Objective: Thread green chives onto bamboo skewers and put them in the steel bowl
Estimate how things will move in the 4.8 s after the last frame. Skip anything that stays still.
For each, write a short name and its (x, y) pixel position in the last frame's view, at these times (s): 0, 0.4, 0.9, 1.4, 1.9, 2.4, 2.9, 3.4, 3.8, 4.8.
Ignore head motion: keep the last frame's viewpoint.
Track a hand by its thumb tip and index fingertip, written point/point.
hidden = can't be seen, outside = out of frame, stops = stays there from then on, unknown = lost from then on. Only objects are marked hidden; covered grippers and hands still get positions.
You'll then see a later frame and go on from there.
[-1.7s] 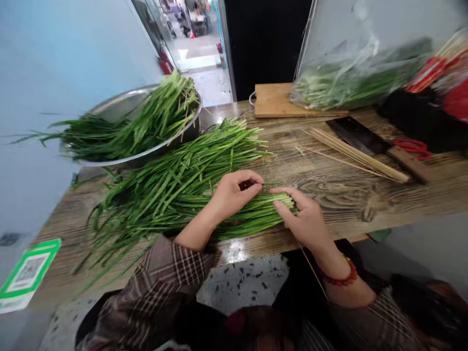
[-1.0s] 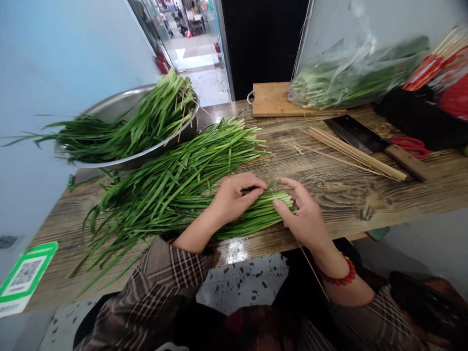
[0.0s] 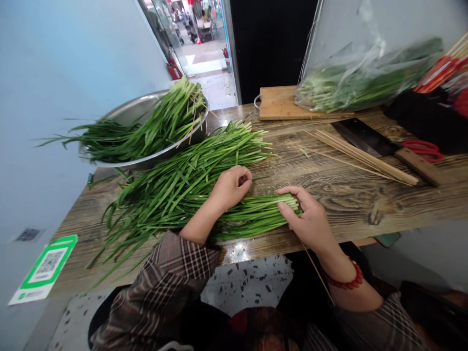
single green chive stalk: (247, 181) (267, 186) (268, 187) (269, 192) hidden hidden hidden hidden hidden hidden
single green chive stalk: hidden hidden hidden hidden hidden (250, 165) (265, 181) (269, 186) stops
left hand: (249, 183)/(251, 185) (264, 187)/(268, 188) (266, 188)/(271, 189) (269, 192)/(276, 194) (247, 170)/(253, 166) (249, 168)/(249, 169) (265, 183)/(268, 182) (269, 187)/(271, 190) (269, 188)/(271, 189) (270, 190)/(274, 192)
right hand: (281, 204)/(277, 194) (281, 202)/(277, 194) (282, 202)/(278, 193) (282, 202)/(283, 180) (282, 202)/(278, 192) (281, 202)/(277, 192) (283, 201)/(278, 191) (282, 200)/(277, 191) (283, 201)/(277, 191) (284, 201)/(281, 181)

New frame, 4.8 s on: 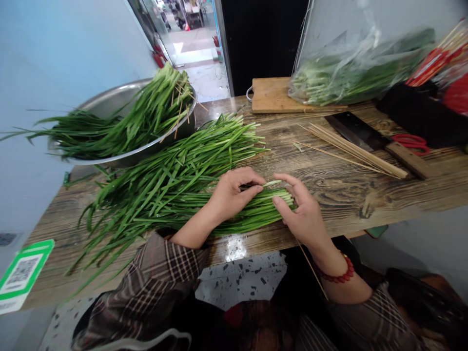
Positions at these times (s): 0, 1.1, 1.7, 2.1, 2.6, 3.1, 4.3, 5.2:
single green chive stalk: hidden hidden (241, 167) (241, 167) (240, 168) (238, 174) (263, 183) (264, 184)
left hand: (263, 187)/(266, 189) (240, 170)/(245, 164) (238, 170)/(236, 175) (238, 174)/(237, 173) (237, 172)/(236, 176) (236, 174)/(238, 176) (261, 184)/(267, 186) (261, 186)/(265, 189)
right hand: (277, 198)/(274, 177) (275, 199)/(275, 186) (274, 198)/(275, 187) (275, 198)/(275, 187) (274, 199)/(274, 187) (274, 199)/(274, 187) (277, 197)/(271, 187) (277, 198)/(275, 176)

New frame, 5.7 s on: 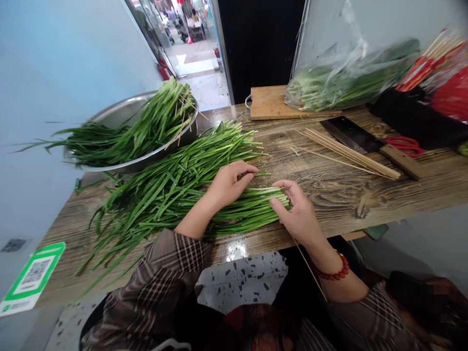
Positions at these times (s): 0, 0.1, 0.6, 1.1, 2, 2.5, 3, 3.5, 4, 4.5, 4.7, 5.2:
single green chive stalk: (257, 175) (257, 175) (255, 174) (261, 182) (260, 185) (261, 184) (261, 184) (262, 185) (261, 184) (262, 185) (262, 185) hidden
left hand: (253, 175)/(260, 175) (251, 174)/(258, 172) (251, 177)/(253, 179) (260, 184)/(265, 184) (260, 186)/(265, 189) (260, 185)/(264, 187) (260, 184)/(264, 187) (261, 185)/(265, 189) (260, 185)/(265, 188) (261, 186)/(266, 189) (261, 186)/(266, 189) (265, 187)/(268, 186)

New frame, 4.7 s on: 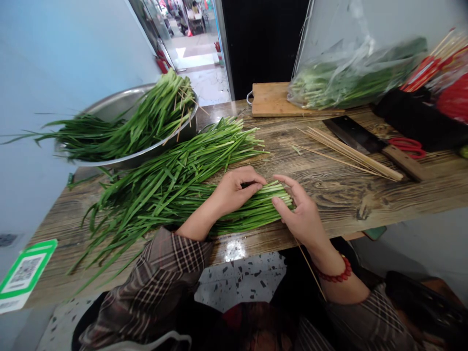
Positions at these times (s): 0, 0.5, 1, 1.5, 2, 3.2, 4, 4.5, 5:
bamboo skewer threaded with green chives: (255, 208) (253, 208) (225, 181) (234, 180) (237, 183) (238, 191) (240, 196) (242, 199) (239, 193)
left hand: (262, 185)/(268, 189) (267, 187)/(270, 185) (227, 151)/(227, 167) (234, 154)/(233, 168) (242, 158)/(238, 174) (244, 165)/(240, 179) (254, 176)/(255, 173) (262, 185)/(260, 179) (249, 162)/(252, 153)
right hand: (276, 199)/(274, 178) (275, 198)/(273, 183) (256, 150)/(250, 125) (268, 171)/(263, 171) (271, 176)/(261, 174) (275, 180)/(264, 175) (276, 184)/(268, 183) (274, 186)/(266, 185) (278, 184)/(268, 182)

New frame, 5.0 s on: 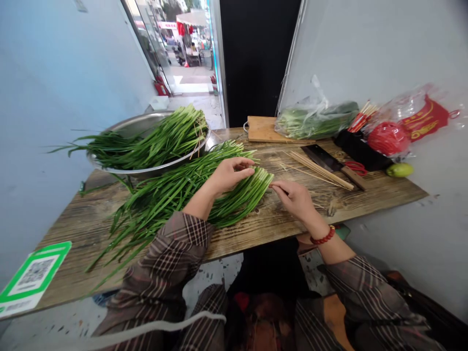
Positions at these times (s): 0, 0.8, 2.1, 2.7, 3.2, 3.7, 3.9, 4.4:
left hand: (256, 171)/(256, 166) (269, 188)/(269, 183) (255, 180)/(252, 178) (256, 179)/(251, 178) (265, 169)/(254, 181) (261, 177)/(253, 184) (263, 181)/(254, 188) (259, 181)/(254, 181)
right hand: (274, 188)/(267, 187) (273, 188)/(268, 190) (276, 185)/(271, 188) (278, 187)/(274, 190) (275, 186)/(270, 191) (269, 197)/(267, 201) (278, 184)/(272, 182) (258, 174)/(257, 181)

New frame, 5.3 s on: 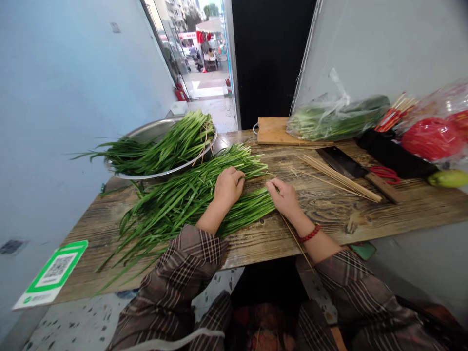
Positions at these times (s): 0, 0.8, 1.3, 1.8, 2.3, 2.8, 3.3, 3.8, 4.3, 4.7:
single green chive stalk: (245, 179) (254, 181) (253, 182) (255, 182) (256, 184) (254, 183) (256, 183) stops
left hand: (242, 180)/(244, 180) (252, 184)/(250, 188) (251, 185)/(253, 183) (252, 188)/(257, 185) (256, 189)/(258, 188) (254, 183)/(256, 184) (257, 184)/(259, 186) (256, 184)/(260, 185) (256, 186)/(259, 186) (259, 187)/(259, 190)
right hand: (267, 184)/(265, 191) (268, 182)/(266, 184) (268, 182)/(267, 182) (269, 184)/(262, 181) (268, 184)/(261, 181) (267, 185)/(264, 187) (266, 188)/(261, 187) (265, 188)/(259, 187) (264, 188)/(259, 188) (264, 189)/(261, 191)

